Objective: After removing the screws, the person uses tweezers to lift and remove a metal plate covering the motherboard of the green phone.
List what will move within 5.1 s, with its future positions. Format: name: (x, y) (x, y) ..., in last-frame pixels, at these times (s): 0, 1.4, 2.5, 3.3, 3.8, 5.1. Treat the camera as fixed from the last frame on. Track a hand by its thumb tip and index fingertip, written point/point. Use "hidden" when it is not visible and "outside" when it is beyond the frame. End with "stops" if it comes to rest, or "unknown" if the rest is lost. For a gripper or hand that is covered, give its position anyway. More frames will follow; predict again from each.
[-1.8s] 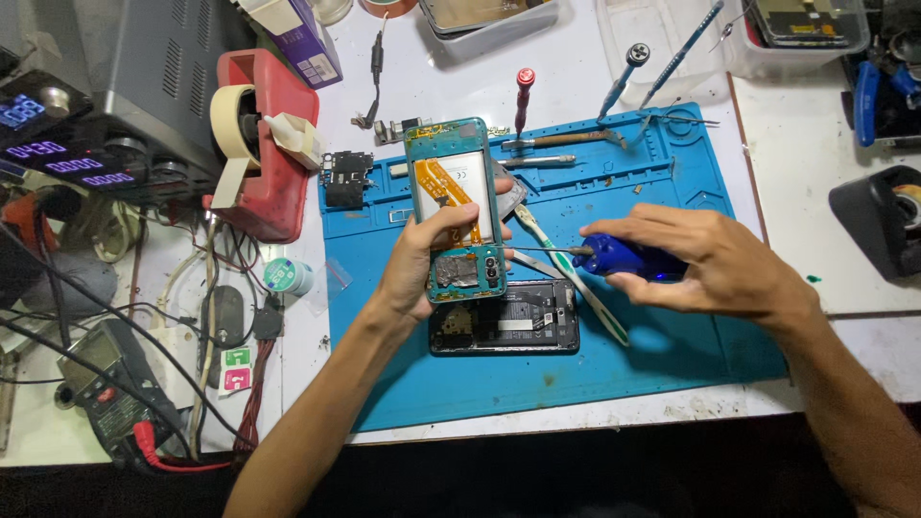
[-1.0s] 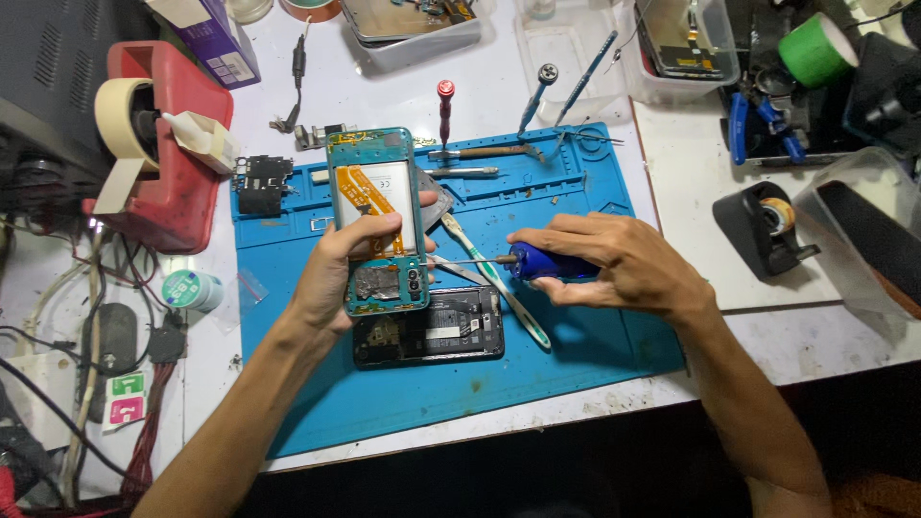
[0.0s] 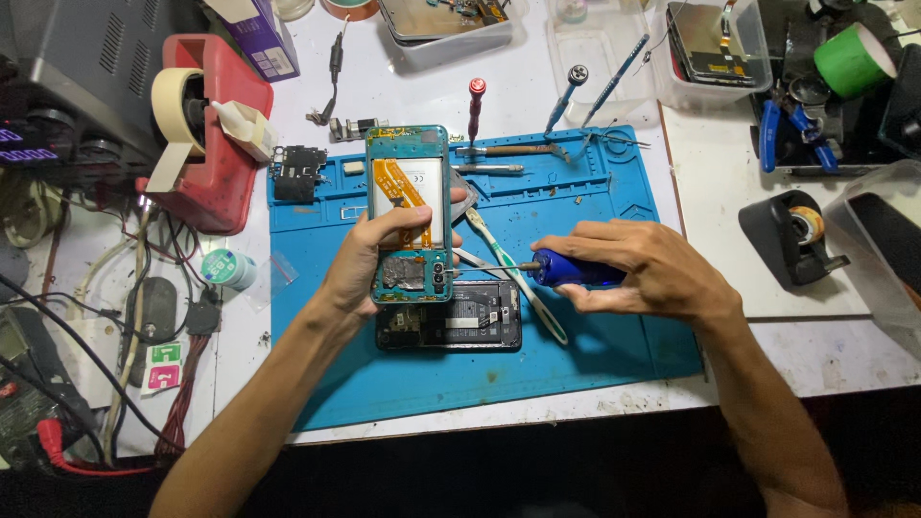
right hand: (565, 289)/(546, 251) (562, 293)/(541, 251) (561, 299)/(539, 259) (563, 299)/(546, 260) (573, 310)/(544, 250) (562, 306)/(540, 269)

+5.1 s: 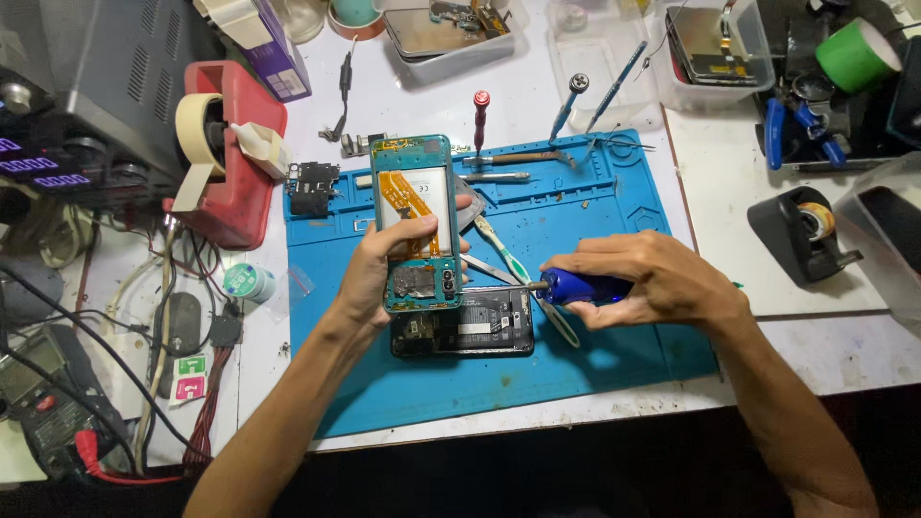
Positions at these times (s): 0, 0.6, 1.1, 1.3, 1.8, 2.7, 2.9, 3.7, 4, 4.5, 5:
opened green phone: (416, 223) (409, 217) (397, 208) (400, 210) (400, 214) (402, 213) (402, 213) (469, 259) stops
blue electric rotary tool: (586, 288) (583, 291) (582, 279) (581, 280) (581, 284) (580, 282) (580, 285) (600, 270) (591, 268) (597, 262) (599, 261)
left hand: (440, 210)/(454, 197) (431, 208)/(454, 186) (419, 203)/(442, 173) (423, 201)/(446, 173) (422, 208)/(447, 181) (421, 204)/(445, 173) (419, 207)/(444, 175) (481, 269)/(485, 237) (486, 277)/(492, 229) (492, 276)/(493, 218) (491, 281)/(494, 232)
right hand: (572, 307)/(548, 271) (570, 312)/(547, 278) (567, 297)/(548, 261) (566, 298)/(546, 265) (565, 304)/(545, 266) (561, 302)/(541, 263) (563, 305)/(543, 270) (563, 269)/(556, 264) (548, 280)/(545, 252) (551, 281)/(551, 243) (552, 266)/(555, 241)

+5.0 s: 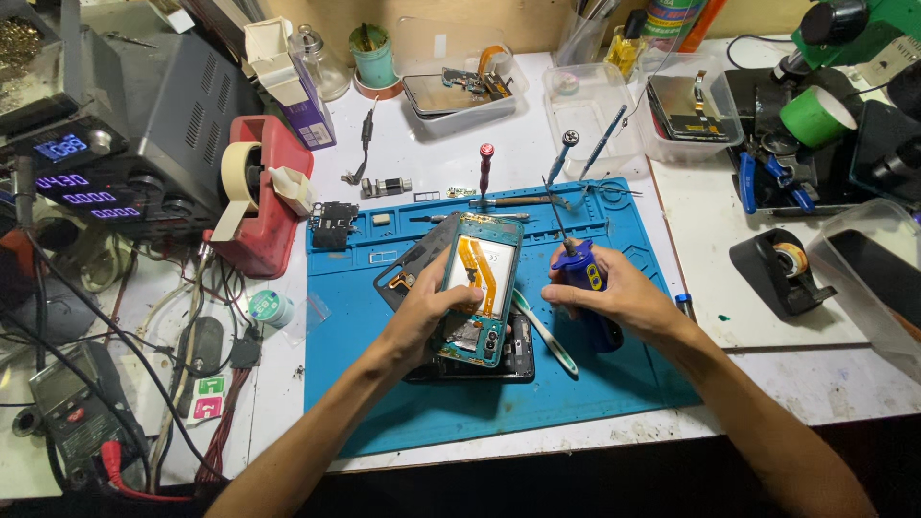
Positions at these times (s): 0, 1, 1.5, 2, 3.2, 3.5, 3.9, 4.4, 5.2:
opened green phone: (479, 291) (517, 316) (543, 331) (551, 365) (566, 368) (568, 367) (572, 340) (556, 344) (548, 342)
blue electric rotary tool: (590, 294) (584, 316) (603, 318) (604, 332) (616, 329) (622, 329) (628, 312) (612, 318) (604, 318)
left hand: (493, 305)/(496, 265) (516, 342)/(525, 269) (518, 276)/(502, 182) (526, 282)/(536, 274) (510, 286)/(519, 289) (480, 274)/(491, 278) (419, 227)/(424, 233) (508, 267)/(520, 230) (524, 259)/(529, 247)
right hand: (548, 298)/(551, 276) (547, 322)/(522, 307) (562, 319)/(531, 307) (560, 359)/(537, 347) (582, 375)/(556, 352) (597, 362)/(569, 343) (589, 344)/(561, 319) (564, 342)/(542, 326) (554, 340)/(537, 323)

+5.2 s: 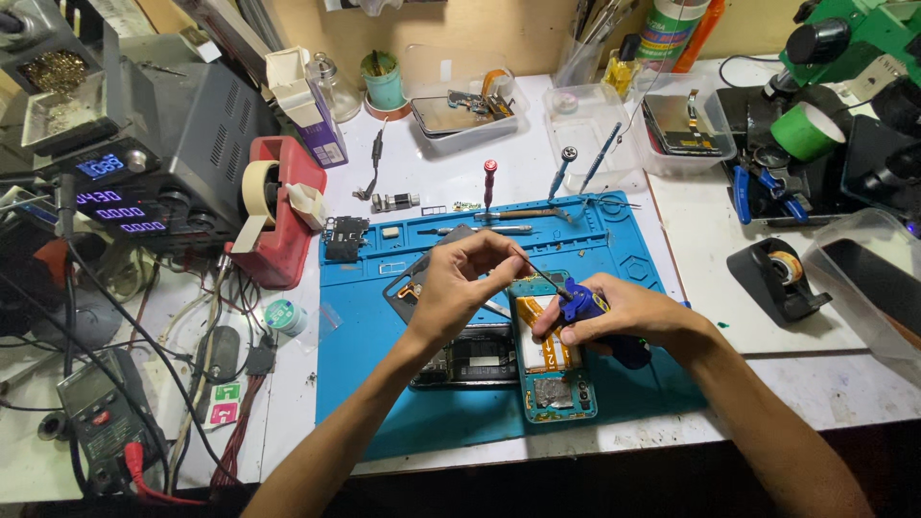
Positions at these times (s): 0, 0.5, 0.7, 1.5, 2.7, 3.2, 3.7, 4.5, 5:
opened green phone: (551, 347) (556, 361) (559, 363) (566, 329) (564, 320) (568, 316) (571, 313) (571, 302) (555, 313)
blue electric rotary tool: (604, 322) (605, 328) (606, 330) (621, 309) (619, 305) (623, 301) (627, 300) (624, 294) (610, 300)
left hand: (526, 266)/(531, 255) (525, 271)/(529, 264) (482, 237)/(490, 231) (485, 248)/(495, 241) (464, 258)/(474, 226) (366, 230)/(345, 204) (478, 266)/(498, 264) (512, 281)/(518, 264) (537, 301)/(554, 285)
right hand: (556, 344)/(541, 329) (565, 355)/(542, 343) (570, 364)/(545, 347) (582, 329)/(554, 310) (579, 320)/(554, 303) (586, 313)/(558, 297) (589, 310)/(560, 293) (593, 296)/(564, 283) (574, 306)/(550, 293)

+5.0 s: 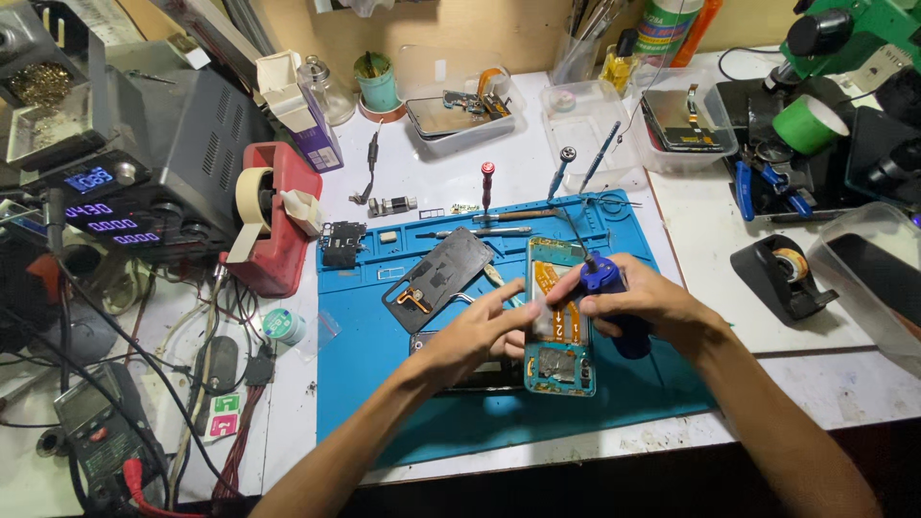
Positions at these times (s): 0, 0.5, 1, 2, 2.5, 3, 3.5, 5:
opened green phone: (558, 317) (477, 256) (531, 262) (479, 293) (475, 307) (478, 309) (482, 312) (474, 310)
blue electric rotary tool: (614, 304) (616, 290) (628, 268) (590, 289) (577, 283) (568, 289) stops
left hand: (540, 306)/(557, 288) (491, 271)/(485, 251) (420, 226)/(512, 246) (462, 253)/(519, 283) (468, 258)/(506, 250) (485, 259)/(504, 238) (486, 261)/(506, 244) (489, 268)/(506, 253)
right hand: (578, 310)/(553, 296) (571, 279)/(561, 251) (592, 240)/(598, 228) (568, 277)/(545, 248) (560, 296)/(555, 273) (552, 299)/(549, 276) stops

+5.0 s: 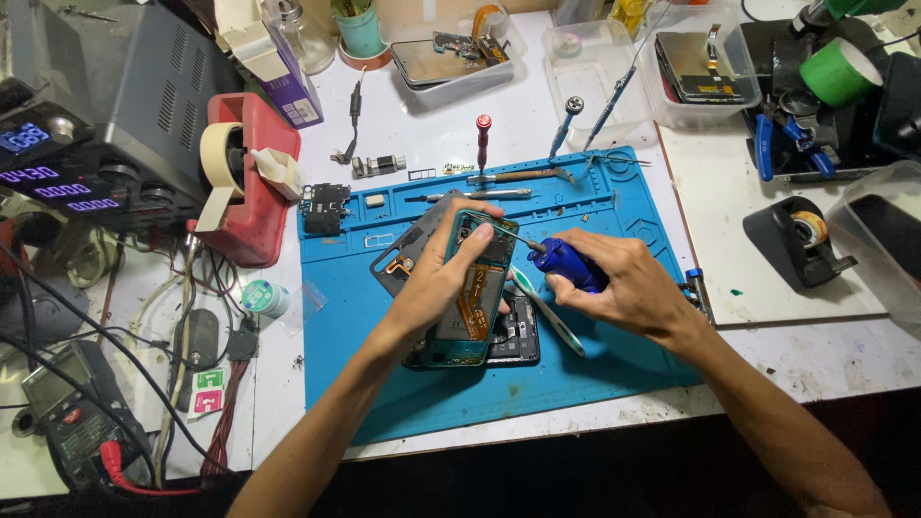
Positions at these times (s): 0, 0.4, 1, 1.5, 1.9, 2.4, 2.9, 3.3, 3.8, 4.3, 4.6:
opened green phone: (468, 288) (466, 291) (448, 273) (431, 224) (420, 218) (416, 220) (404, 223) (386, 221) stops
blue electric rotary tool: (570, 266) (572, 273) (572, 266) (561, 284) (570, 283) (571, 286) (559, 292) (557, 290) (555, 296) stops
left hand: (484, 241)/(503, 223) (480, 230)/(501, 217) (421, 205)/(476, 196) (383, 178)/(464, 195) (360, 169)/(460, 191) (358, 173)/(449, 191) (353, 192)/(405, 179) (333, 196)/(411, 185) stops
right hand: (551, 279)/(549, 251) (552, 286)/(548, 255) (553, 281)/(546, 253) (546, 305)/(533, 272) (556, 303)/(542, 269) (555, 303)/(541, 270) (544, 311)/(533, 277) (542, 309)/(532, 273) (539, 313)/(529, 279) stops

